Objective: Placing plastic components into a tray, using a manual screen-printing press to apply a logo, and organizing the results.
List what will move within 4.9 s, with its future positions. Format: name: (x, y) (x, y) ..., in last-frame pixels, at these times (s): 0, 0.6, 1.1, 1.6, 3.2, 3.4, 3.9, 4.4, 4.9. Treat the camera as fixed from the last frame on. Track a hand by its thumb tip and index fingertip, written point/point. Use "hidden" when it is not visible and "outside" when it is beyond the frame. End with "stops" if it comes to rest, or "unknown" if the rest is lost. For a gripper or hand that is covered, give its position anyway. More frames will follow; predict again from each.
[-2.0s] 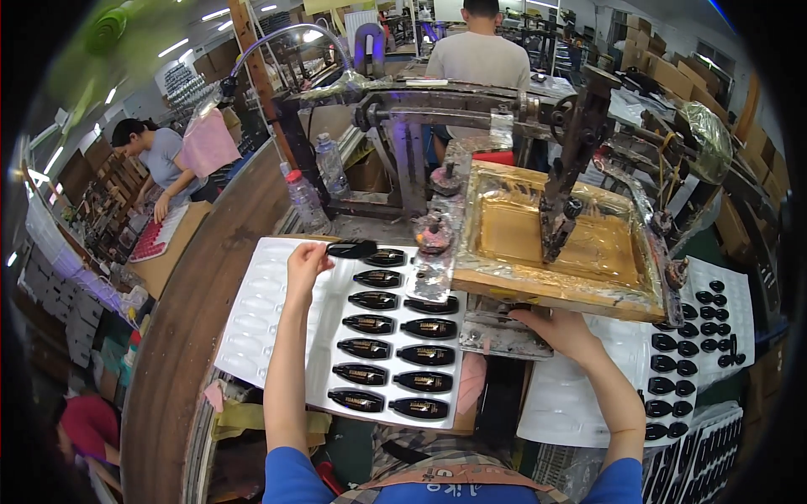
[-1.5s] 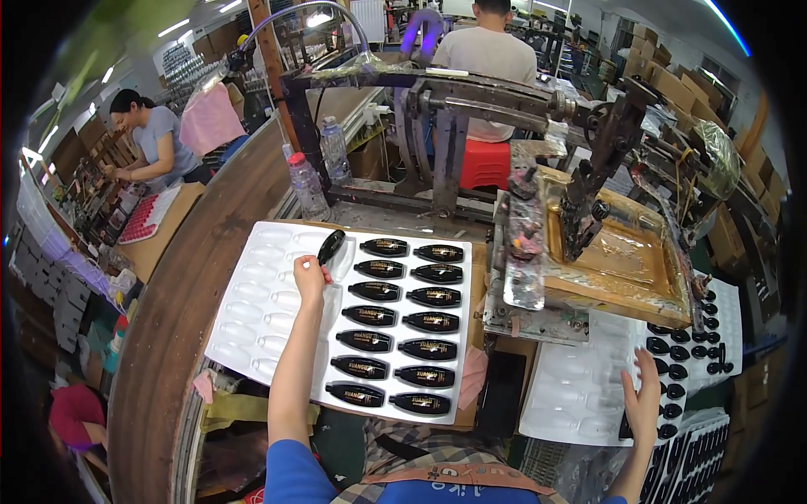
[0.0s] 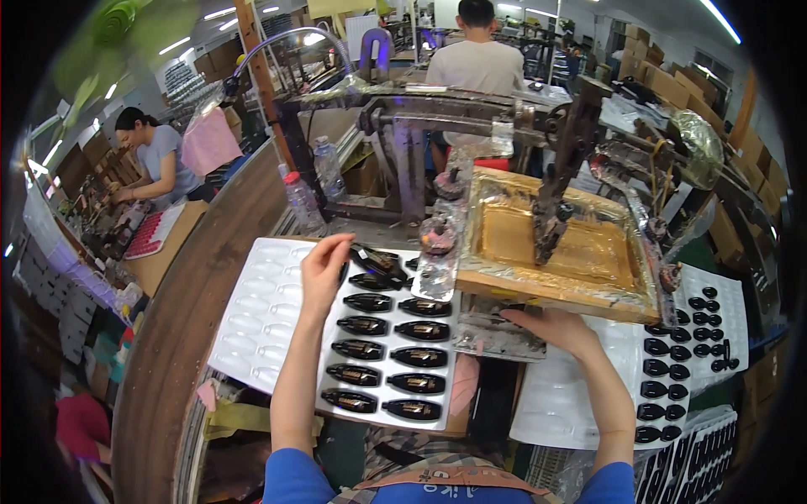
black oval plastic shell: (377, 262) (320, 315) stops
black oval plastic shell: hidden hidden hidden hidden (285, 367) (292, 367) (303, 374) (310, 373) (310, 373)
black oval plastic shell: (647, 435) (648, 419) (649, 411) (562, 315) hidden hidden hidden hidden hidden
black oval plastic shell: hidden hidden hidden hidden hidden hidden (648, 406) (646, 405) (648, 383)
left hand: (348, 248)/(352, 241) (308, 336)/(304, 334) (356, 317)/(343, 307) (466, 235)/(475, 237) (271, 381)/(279, 382) (276, 383)/(284, 387) (288, 389)/(294, 395) (295, 389)/(290, 393) (278, 384)/(275, 391)
right hand: (508, 319)/(518, 287) (632, 405)/(651, 385) (648, 425)/(655, 421) (573, 324)/(585, 298) unknown

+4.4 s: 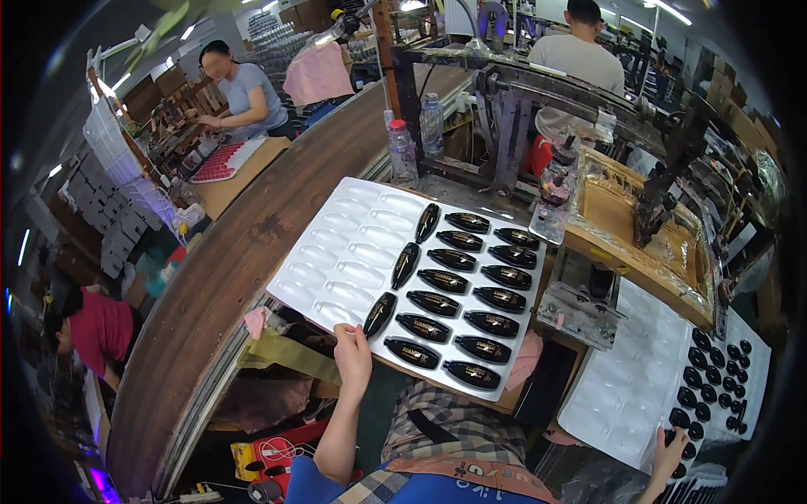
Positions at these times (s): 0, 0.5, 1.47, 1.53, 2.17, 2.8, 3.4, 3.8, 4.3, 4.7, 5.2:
black oval plastic shell: (668, 437) (684, 409) (652, 315) hidden hidden hidden hidden (396, 212) stops
black oval plastic shell: hidden hidden (695, 402) (695, 402) (692, 398) (690, 394) hidden hidden hidden hidden (404, 211)
black oval plastic shell: hidden hidden hidden hidden hidden hidden (700, 384) (697, 382) (693, 379) (659, 319) hidden
left hand: (359, 328)/(352, 332) (344, 319)/(339, 325) (558, 207)/(564, 191) (546, 200)/(553, 186) (379, 185)/(377, 184) (443, 186)/(452, 180) (518, 188)/(525, 177) (377, 193)/(376, 205) (390, 199)/(383, 193) (570, 209)/(573, 198) (383, 194)/(382, 188)
right hand: (665, 433)/(679, 429) (682, 419)/(690, 415) (638, 333)/(653, 309) (618, 318)/(634, 294) (661, 355)/(675, 338) (686, 412)/(694, 405) (594, 301)/(608, 278) (678, 348)/(688, 338) (690, 397)/(698, 395) (643, 327)/(657, 303) (669, 333)/(679, 320)

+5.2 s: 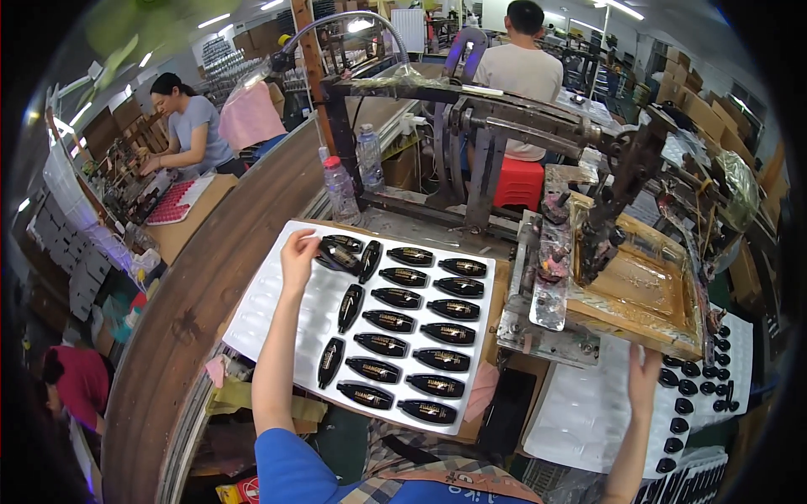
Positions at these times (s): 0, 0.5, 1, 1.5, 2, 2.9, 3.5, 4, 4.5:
black oval plastic shell: (338, 257) (325, 279) stops
black oval plastic shell: hidden hidden hidden (391, 270) (316, 297) stops
black oval plastic shell: hidden (664, 373) (625, 349) hidden hidden hidden (304, 309) (311, 319) (305, 322)
left hand: (318, 239)/(317, 232) (303, 269)/(302, 269) (486, 264)/(490, 246) (367, 240)/(367, 238) (295, 276)/(292, 282) (497, 255)/(501, 240) (282, 287)/(283, 296) (290, 302)/(284, 311) (461, 273)/(463, 260)
right hand: (629, 347)/(639, 332) (658, 373)/(672, 368) (618, 356)/(632, 336) (549, 340)/(560, 314) (659, 344)/(665, 339) (593, 335)/(607, 308) (614, 331)/(621, 317) (659, 334)/(670, 324) (644, 335)/(650, 322)

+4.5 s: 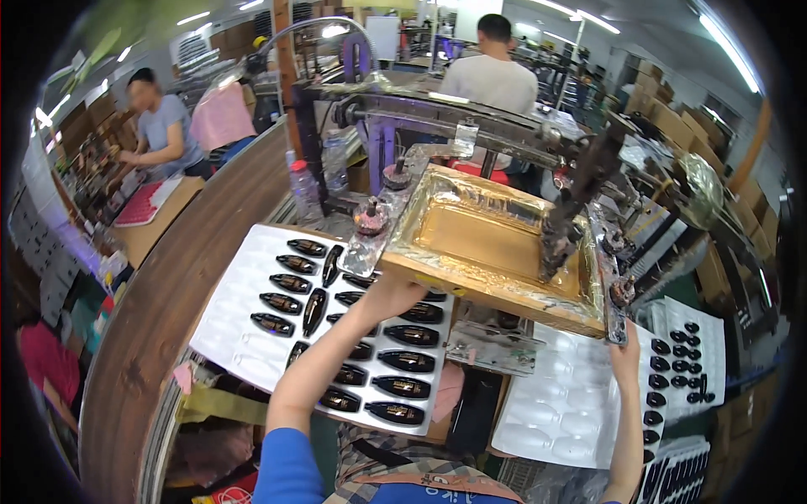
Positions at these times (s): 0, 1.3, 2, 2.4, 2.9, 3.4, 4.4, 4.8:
black oval plastic shell: hidden hidden hidden hidden (266, 343) (258, 368) stops
black oval plastic shell: hidden (654, 403) (649, 441) (569, 335) hidden hidden hidden (266, 233)
left hand: (428, 275)/(429, 261) (240, 334)/(239, 330) (454, 283)/(456, 265) (458, 237)/(466, 227) (242, 321)/(247, 328) (237, 349)/(235, 357) (459, 237)/(464, 230) (249, 219)/(245, 216)
right hand: (614, 335)/(619, 322) (647, 406)/(662, 396) (651, 444)/(657, 434) (560, 350)/(574, 326) (570, 359)/(588, 330) (647, 431)/(662, 430) (531, 337)/(545, 309) (543, 354)/(557, 330)

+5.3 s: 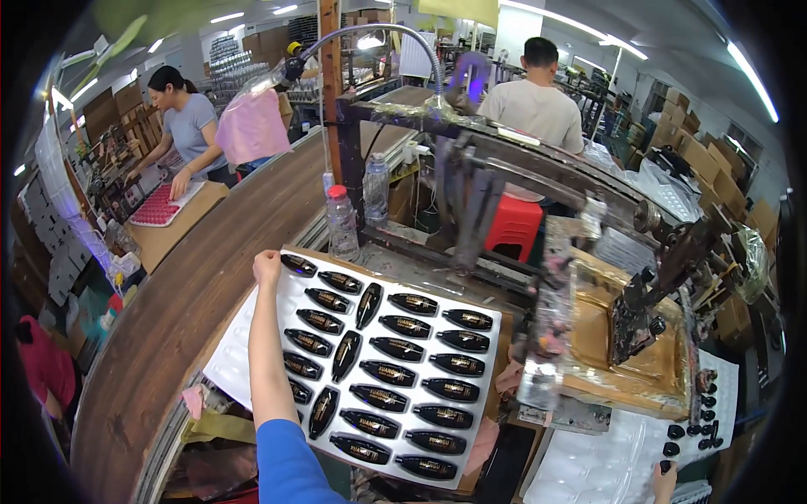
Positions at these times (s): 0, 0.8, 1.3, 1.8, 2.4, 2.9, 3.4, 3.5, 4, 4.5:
black oval plastic shell: (664, 467) (621, 409) hidden hidden hidden (382, 314) (266, 306) (268, 302) (279, 305) (279, 305)
black oval plastic shell: (671, 449) (671, 449) (671, 449) (674, 431) (628, 408) (565, 388) hidden hidden hidden hidden
black oval plastic shell: hidden (684, 434) (684, 434) (684, 434) (684, 434) (684, 434) (677, 410) (679, 412) (680, 413) (673, 425)
left hand: (273, 254)/(274, 255) (526, 296)/(536, 279) (267, 258)/(267, 253) (262, 274)/(262, 270) (521, 306)/(526, 299) (354, 271)/(353, 275) (252, 274)/(248, 292) (253, 274)/(249, 292) (263, 276)/(249, 282) (300, 285)/(271, 266)
right hand: (658, 467)/(671, 462) (599, 399)/(608, 380) (657, 406)/(664, 396) (669, 441)/(679, 440) (617, 411)/(634, 386) (564, 401)/(577, 375) (672, 409)/(685, 406) (673, 415)/(686, 414) (681, 424)/(687, 419) (677, 423)/(680, 417)

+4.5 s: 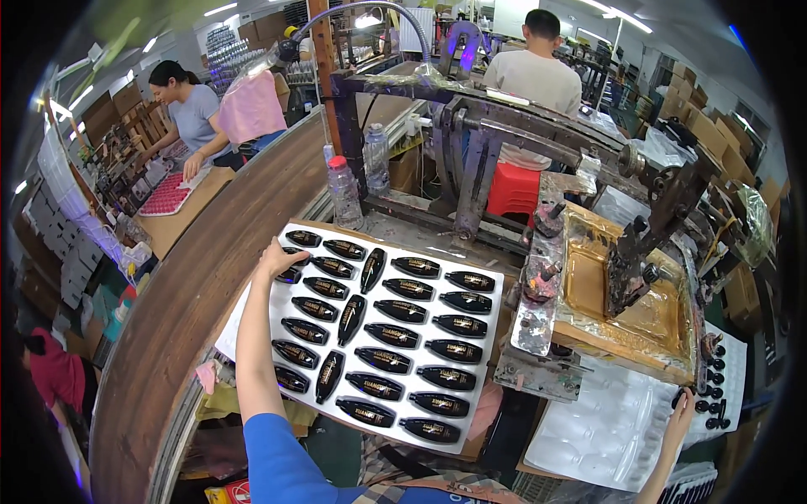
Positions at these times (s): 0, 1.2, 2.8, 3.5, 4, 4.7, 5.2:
black oval plastic shell: hidden (558, 349) (558, 349) (444, 308) (376, 281) (276, 295) (278, 298)
black oval plastic shell: (680, 399) (660, 401) (654, 414) (630, 377) (561, 343) (586, 337) (600, 333)
left hand: (307, 255)/(280, 239) (485, 425)/(466, 403) (482, 414)/(484, 409) (516, 278)/(521, 265) (356, 249)/(357, 238) (254, 281)/(254, 281) (274, 255)/(276, 252)
right hand: (684, 398)/(687, 392) (666, 411)/(668, 394) (655, 430)/(659, 411) (622, 392)/(639, 366) (557, 358)/(566, 337) (589, 370)/(598, 353) (602, 361)/(621, 347)

